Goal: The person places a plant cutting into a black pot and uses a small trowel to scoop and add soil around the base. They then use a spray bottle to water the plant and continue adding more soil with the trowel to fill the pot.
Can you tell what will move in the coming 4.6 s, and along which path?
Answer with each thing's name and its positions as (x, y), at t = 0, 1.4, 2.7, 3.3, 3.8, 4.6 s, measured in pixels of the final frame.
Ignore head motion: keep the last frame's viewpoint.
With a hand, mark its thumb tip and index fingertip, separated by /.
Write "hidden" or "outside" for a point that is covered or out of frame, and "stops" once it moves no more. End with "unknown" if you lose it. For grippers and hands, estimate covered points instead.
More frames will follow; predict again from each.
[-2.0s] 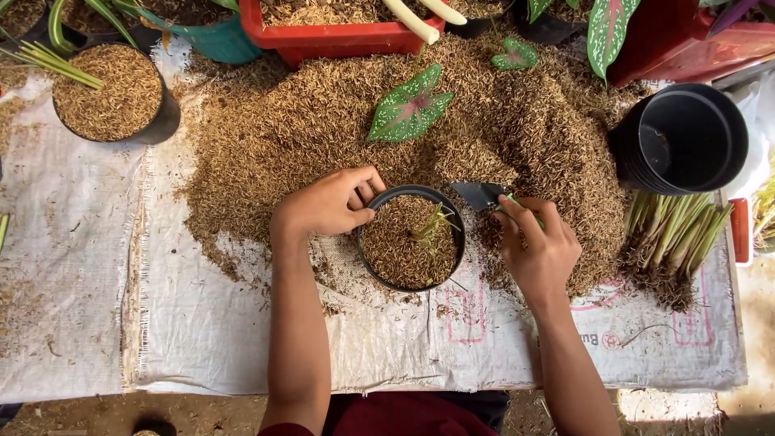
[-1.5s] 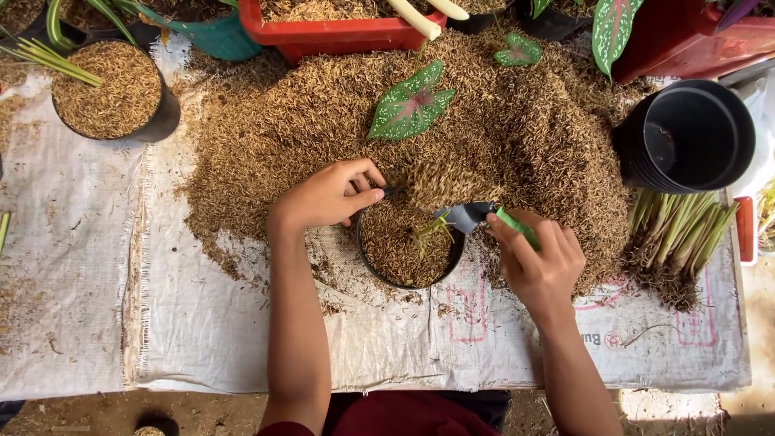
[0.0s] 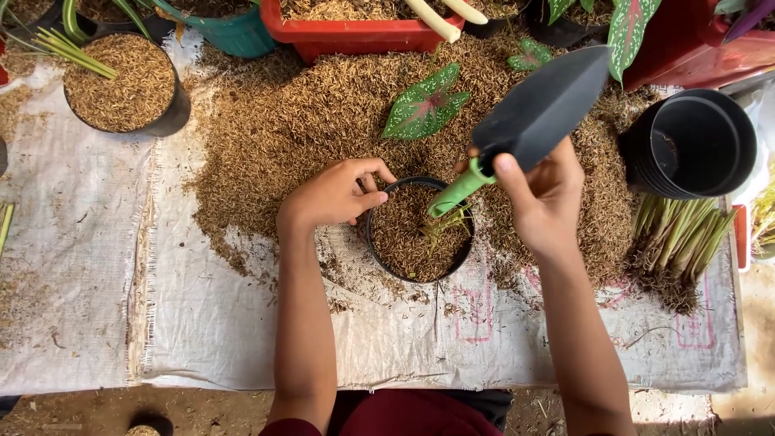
black trowel with green handle: (515, 133) (529, 236) (501, 240) (524, 192) (507, 196) (515, 221)
left hand: (380, 195)/(391, 184) (404, 259)/(432, 198) (393, 211)/(407, 179) (390, 205)/(400, 171) (385, 212)/(395, 180) (426, 238)/(429, 225)
right hand: (497, 149)/(512, 109) (515, 255)/(563, 243) (494, 266)/(498, 263) (502, 211)/(522, 168) (489, 213)/(526, 138) (563, 190)/(555, 196)

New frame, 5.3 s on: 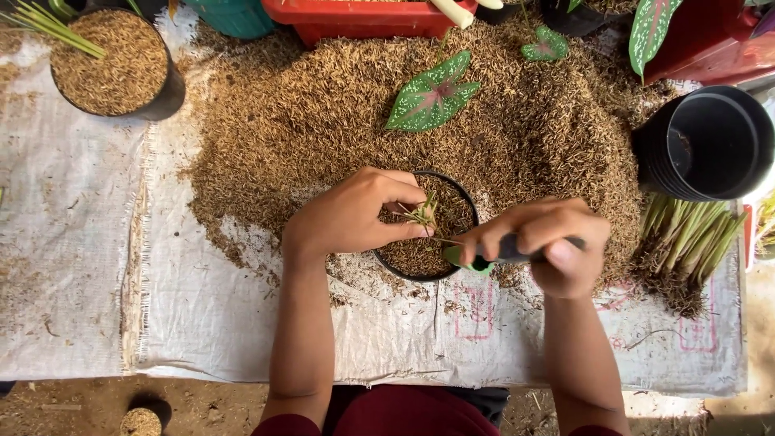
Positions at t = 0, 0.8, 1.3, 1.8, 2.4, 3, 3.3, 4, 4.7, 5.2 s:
black trowel with green handle: (509, 249) (482, 281) (486, 285) (486, 268) (499, 282) (513, 257) (522, 243) (498, 237) (485, 241) (506, 219)
small black pot with plant cutting: (423, 226) (423, 226) (423, 226) (423, 226) (423, 226) (420, 210) stops
left hand: (423, 233)/(427, 211) (425, 229)/(431, 203) (432, 228)/(433, 207) (432, 226)/(432, 209) (425, 214)/(419, 150) (421, 159)/(425, 153) (419, 149)/(422, 140) (418, 149)/(432, 132) (418, 141)/(443, 135) (416, 144)/(443, 141)
right hand: (547, 240)/(520, 257) (498, 285)/(489, 304) (536, 311)/(504, 313) (580, 295)/(495, 286) (601, 315)/(511, 295) (605, 262)/(529, 264) (608, 249)/(545, 243) (593, 242)/(522, 230) (563, 242)/(500, 238) (573, 202)/(512, 207)

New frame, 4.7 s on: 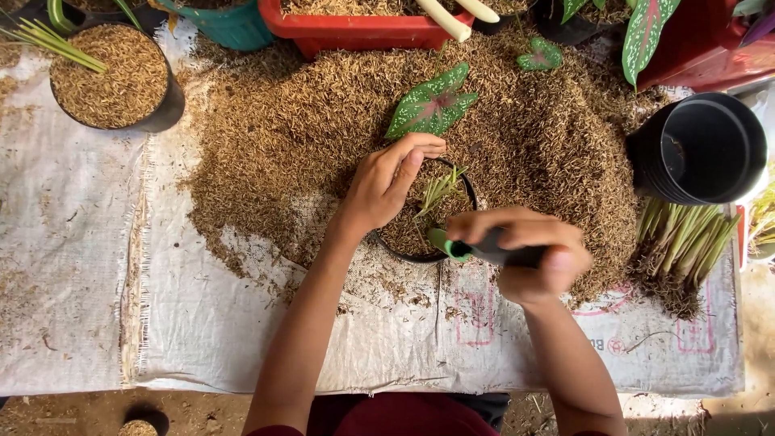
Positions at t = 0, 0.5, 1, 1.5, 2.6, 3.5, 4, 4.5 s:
black trowel with green handle: (487, 248) (508, 227) (515, 234) (502, 232) (522, 229) (527, 213) (524, 217) (514, 224)
left hand: (418, 149)/(443, 144) (416, 153)/(443, 150) (411, 159)/(442, 152) (404, 155)/(442, 151) (407, 159)/(443, 153) (412, 164)/(442, 155) stops
right hand: (563, 249)/(501, 245) (573, 210)/(513, 215) (606, 225)/(551, 229) (606, 227)/(538, 223) (613, 221)/(552, 210) (594, 190)/(546, 185) (637, 208)/(572, 193) (615, 221)/(554, 213)

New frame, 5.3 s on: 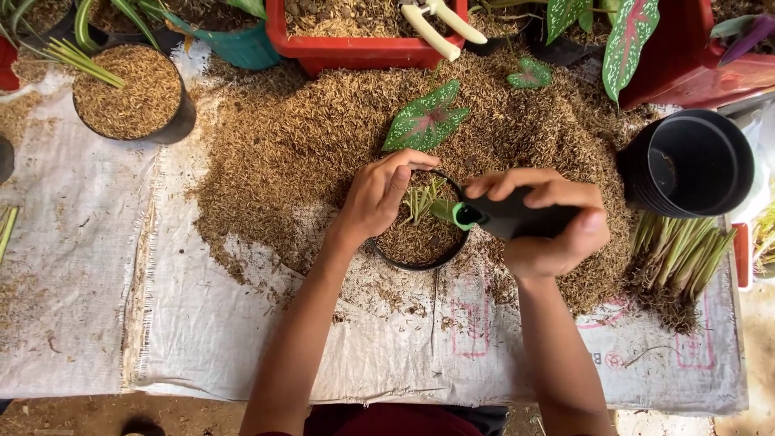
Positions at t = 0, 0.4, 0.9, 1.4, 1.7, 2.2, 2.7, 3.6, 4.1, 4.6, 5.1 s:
black trowel with green handle: (499, 214) (480, 219) (509, 213) (509, 216) (504, 218) (502, 218) (486, 210) (505, 211) (499, 215) (493, 216) (509, 216)
left hand: (406, 163)/(437, 163) (422, 168)/(427, 153) (390, 175)/(406, 168) (401, 161)/(420, 158) (393, 161)/(415, 160) (397, 183)/(411, 165) (396, 197)/(405, 170) (388, 197)/(388, 176) (390, 175)/(404, 164) (394, 176)/(405, 173) (397, 181)/(403, 186)
right hand: (599, 211)/(534, 202) (546, 190)/(489, 191) (575, 199)/(515, 190) (602, 200)/(535, 194) (597, 198)/(531, 194) (587, 204)/(519, 198) (555, 193)/(490, 188) (585, 182)/(517, 185) (565, 189)/(506, 195) (559, 197)/(497, 194) (609, 202)/(536, 194)

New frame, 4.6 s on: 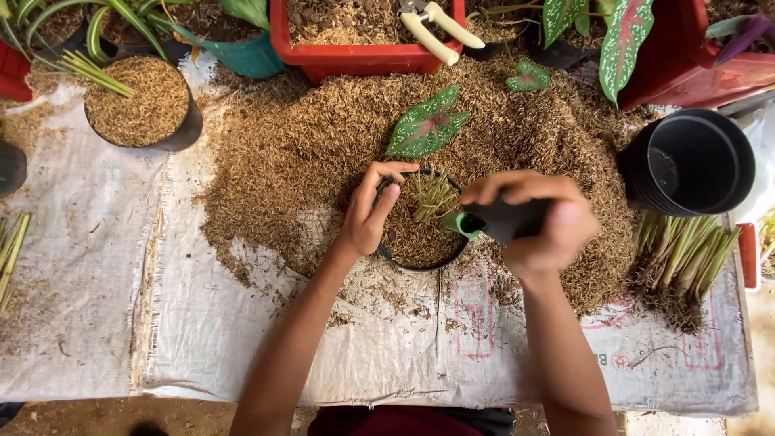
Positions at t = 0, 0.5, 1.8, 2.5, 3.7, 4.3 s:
black trowel with green handle: (494, 219) (510, 219) (510, 209) (508, 207) (482, 200) (497, 207)
left hand: (398, 181)/(409, 179) (400, 186)/(407, 191) (401, 189)/(401, 204) (399, 187)/(400, 202) (402, 185)/(404, 198) (405, 188)/(407, 200)
right hand: (559, 200)/(499, 198) (607, 204)/(536, 197) (574, 186)/(509, 194) (590, 187)/(522, 189) (531, 172)/(477, 177) (563, 182)/(501, 186)

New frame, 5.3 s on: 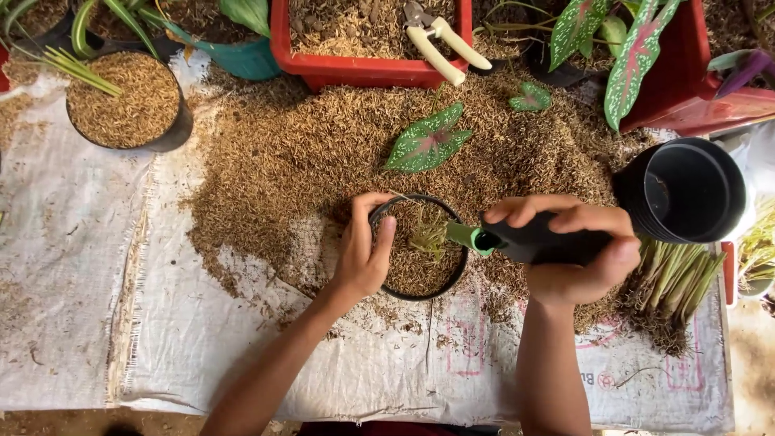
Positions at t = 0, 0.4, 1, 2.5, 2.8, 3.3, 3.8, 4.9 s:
black trowel with green handle: (518, 239) (515, 245) (497, 228) (515, 251) (517, 254) (519, 236) (503, 229) (509, 229)
left hand: (391, 214)/(394, 197) (404, 193)/(411, 185) (397, 205)/(401, 192) (410, 201)/(418, 197) (409, 200)/(416, 199) stops
right hand: (630, 238)/(560, 229) (575, 227)/(531, 222) (572, 214)/(506, 208) (623, 245)/(549, 233) (605, 241)/(526, 235) (607, 224)/(542, 214) (585, 216)/(525, 206) (588, 218)/(530, 205)

